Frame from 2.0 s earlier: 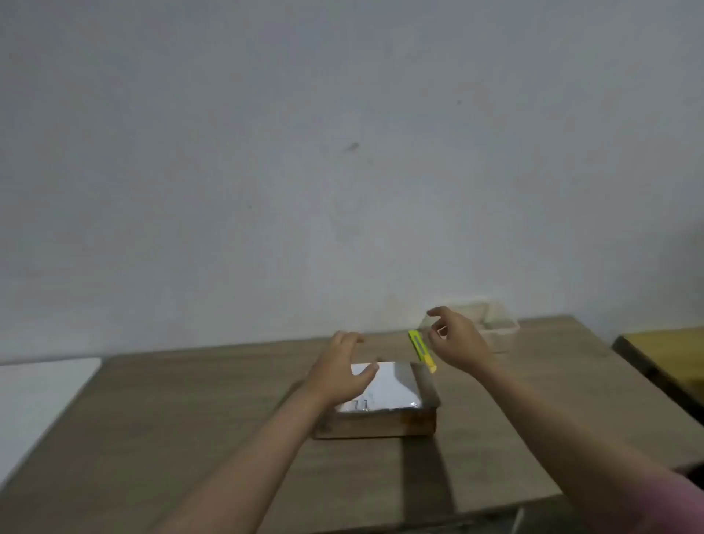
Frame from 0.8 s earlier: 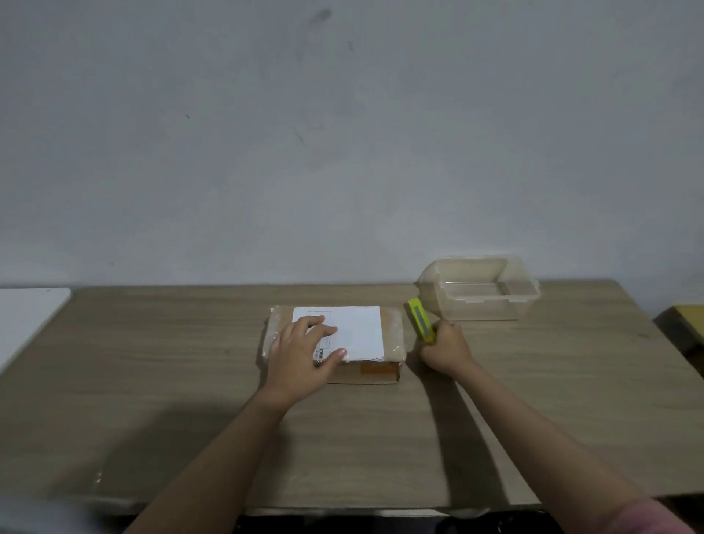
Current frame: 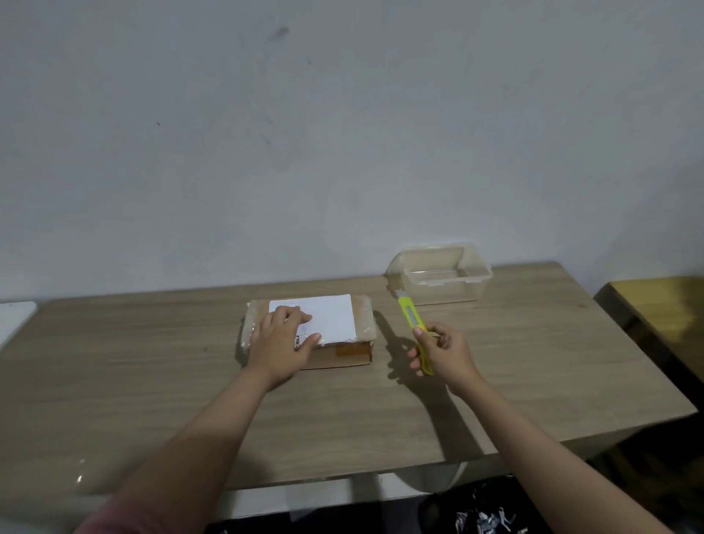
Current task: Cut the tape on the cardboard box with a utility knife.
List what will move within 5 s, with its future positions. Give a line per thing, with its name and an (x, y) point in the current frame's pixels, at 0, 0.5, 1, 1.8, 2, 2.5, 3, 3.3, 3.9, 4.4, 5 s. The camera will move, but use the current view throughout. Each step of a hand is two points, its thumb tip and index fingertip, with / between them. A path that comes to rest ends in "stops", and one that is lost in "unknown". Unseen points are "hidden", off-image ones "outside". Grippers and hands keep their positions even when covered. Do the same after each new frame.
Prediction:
yellow-green utility knife: (417, 331) (414, 327) (404, 331) (398, 326) (401, 328) (404, 331) (409, 351) (406, 357) (399, 370) stops
left hand: (317, 334)/(309, 318) (343, 322)/(344, 300) (343, 327)/(345, 301) (344, 327)/(345, 301) (344, 326)/(345, 300) (345, 326)/(346, 301) (343, 326)/(346, 301) (344, 325)/(347, 301) (347, 325)/(347, 301) stops
right hand: (414, 330)/(413, 331) (415, 334)/(412, 310) (405, 331)/(398, 307) (398, 323)/(389, 303) (401, 325)/(389, 307) (404, 330)/(391, 310) (408, 348)/(393, 330) (407, 356)/(392, 334) (396, 371)/(391, 347) stops

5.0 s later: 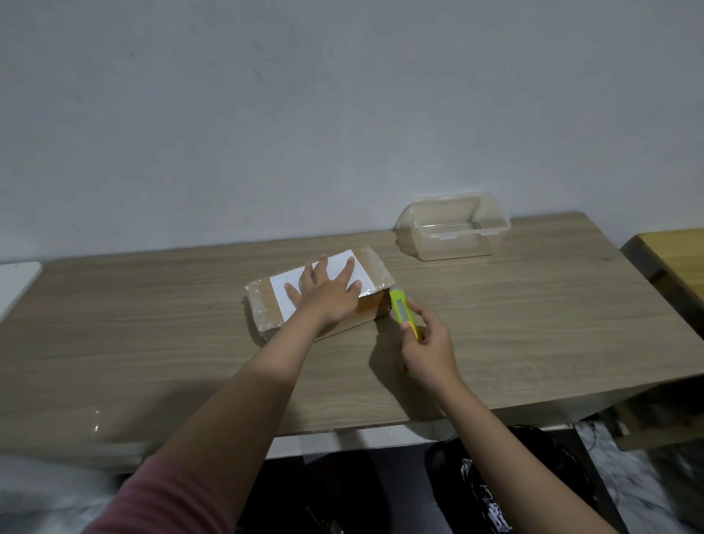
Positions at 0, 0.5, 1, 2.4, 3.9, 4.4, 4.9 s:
cardboard box with white label: (320, 293) (327, 313) stops
yellow-green utility knife: (407, 324) (398, 292) (386, 283) (384, 296) (388, 296) (385, 291) (388, 288)
left hand: (356, 282)/(353, 259) (352, 298)/(354, 269) (349, 294)/(351, 266) (354, 301)/(349, 266) (335, 293)/(341, 269) (342, 295)/(347, 268) (342, 295)/(348, 268)
right hand: (403, 323)/(402, 299) (395, 290)/(392, 268) (386, 281)/(386, 261) (384, 299)/(385, 277) (386, 296)/(392, 276) (384, 289)/(387, 270) (387, 286)/(384, 265)

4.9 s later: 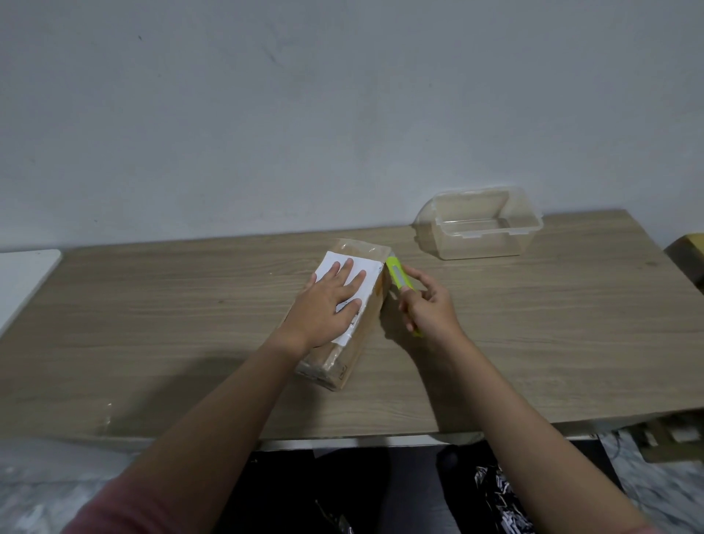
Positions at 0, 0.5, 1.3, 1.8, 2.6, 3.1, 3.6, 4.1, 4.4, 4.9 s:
cardboard box with white label: (342, 312) (344, 312) (343, 312) (343, 312) (337, 313) (346, 304) (352, 301) (348, 293) (325, 299) (322, 295)
yellow-green utility knife: (405, 290) (414, 301) (398, 320) (391, 348) (375, 390) (399, 390) (414, 394) (411, 373) (422, 335) (421, 322)
left hand: (356, 296)/(362, 267) (358, 299)/(365, 270) (356, 296)/(362, 268) (357, 302)/(364, 269) (335, 323)/(345, 292) (357, 316)/(360, 281) (371, 317)/(379, 284) (376, 307)/(375, 278) (363, 318)/(360, 289) (367, 305)/(379, 277)
right hand: (404, 288)/(402, 265) (412, 301)/(405, 277) (398, 316)/(390, 292) (393, 350)/(382, 324) (378, 391)/(363, 365) (399, 388)/(392, 361) (412, 390)/(405, 362) (410, 371)/(407, 342) (420, 330)/(415, 306) (419, 318)/(412, 294)

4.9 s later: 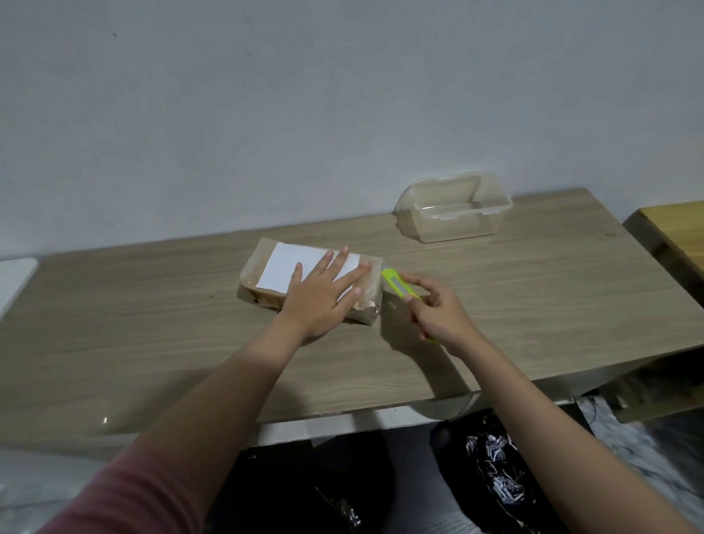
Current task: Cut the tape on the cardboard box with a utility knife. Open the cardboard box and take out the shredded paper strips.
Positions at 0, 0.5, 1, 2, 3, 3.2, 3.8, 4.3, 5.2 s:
cardboard box with white label: (312, 280) (312, 281) (311, 281) (284, 286) (296, 269) (295, 267) (296, 265) (299, 266) (276, 279)
yellow-green utility knife: (408, 298) (405, 324) (410, 337) (388, 299) (393, 258) (397, 246) (392, 250) (396, 236) (380, 236)
left hand: (356, 286)/(366, 260) (356, 284)/(366, 259) (355, 286)/(365, 260) (305, 299)/(298, 272) (287, 281)/(300, 273) (288, 280)/(298, 272) (297, 278)/(297, 275) (295, 282)/(299, 269) (251, 279)/(204, 245)
right hand: (406, 295)/(398, 273) (405, 320)/(392, 300) (409, 335)/(394, 312) (392, 303)/(387, 270) (390, 265)/(394, 245) (402, 255)/(401, 240) (398, 271)/(398, 262) (385, 252)/(384, 244) (335, 262)/(341, 250)

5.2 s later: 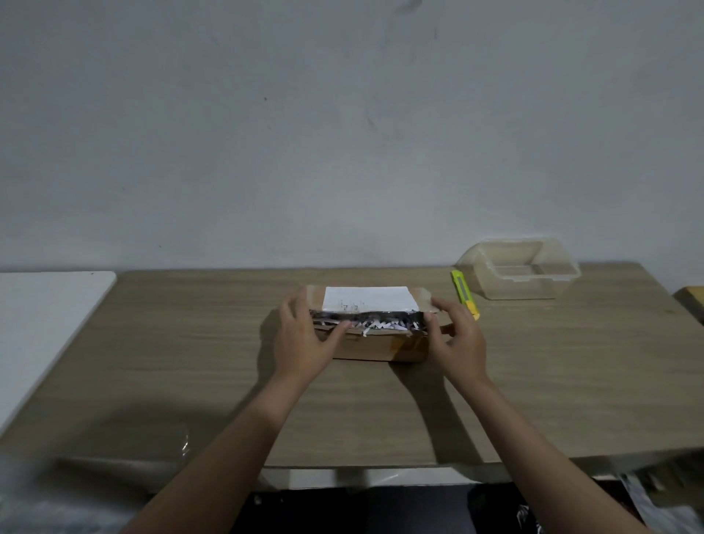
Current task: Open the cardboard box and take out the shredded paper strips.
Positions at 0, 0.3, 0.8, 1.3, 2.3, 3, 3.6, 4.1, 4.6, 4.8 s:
cardboard box with white label: (368, 323) (360, 337) (363, 327) stops
left hand: (349, 320)/(305, 283) (343, 339)/(286, 296) (340, 332)/(307, 294) (350, 336)/(321, 288) (346, 332)/(353, 299) (339, 340)/(359, 304) (338, 345)/(355, 312) (345, 345)/(352, 312) (345, 343)/(354, 313) (342, 348)/(353, 318)
right hand: (430, 313)/(431, 301) (429, 307)/(442, 294) (391, 315)/(410, 283) (390, 324)/(408, 291) (384, 333)/(381, 295) (382, 336)/(377, 307) (379, 341)/(376, 317) (378, 339)/(374, 312) (380, 343)/(372, 322) (378, 344)/(370, 319)

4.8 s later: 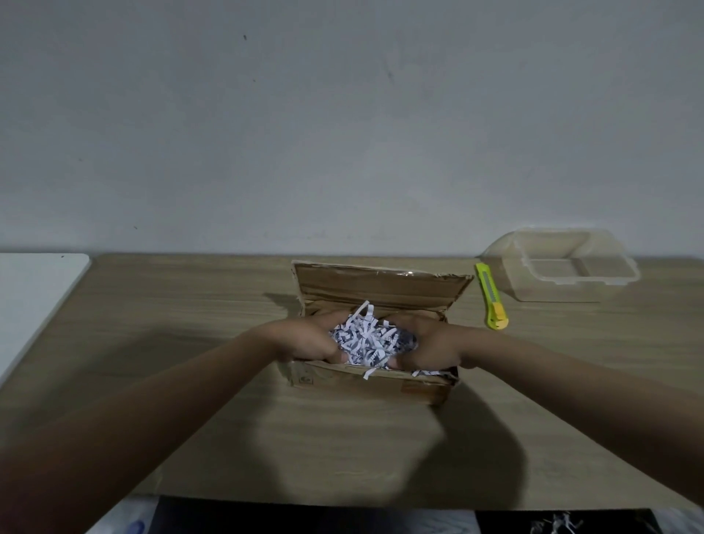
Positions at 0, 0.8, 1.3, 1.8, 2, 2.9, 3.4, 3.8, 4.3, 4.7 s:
cardboard box with white label: (373, 355) (373, 355) (373, 355) (373, 355) (373, 355) (373, 355) (368, 364) (366, 363) (367, 339) (367, 339)
bunch of white shredded paper strips: (370, 340) (372, 337) (372, 335) (371, 334) (370, 335) (373, 334) (369, 317) (369, 307) (390, 266) (463, 233)
left hand: (343, 362)/(358, 322) (349, 364)/(356, 283) (343, 364)/(355, 286) (342, 366)/(358, 290) (344, 365)/(358, 289) (348, 366)/(362, 288) (339, 341)/(348, 285) (337, 329)/(347, 279) (350, 278)/(365, 219) (405, 251)/(439, 209)
right hand: (387, 361)/(378, 326) (389, 365)/(379, 290) (388, 368)/(375, 295) (384, 366)/(375, 296) (385, 367)/(375, 297) (386, 364)/(372, 317) (381, 342)/(367, 295) (384, 330)/(371, 285) (405, 281)/(395, 235) (477, 256)/(463, 206)

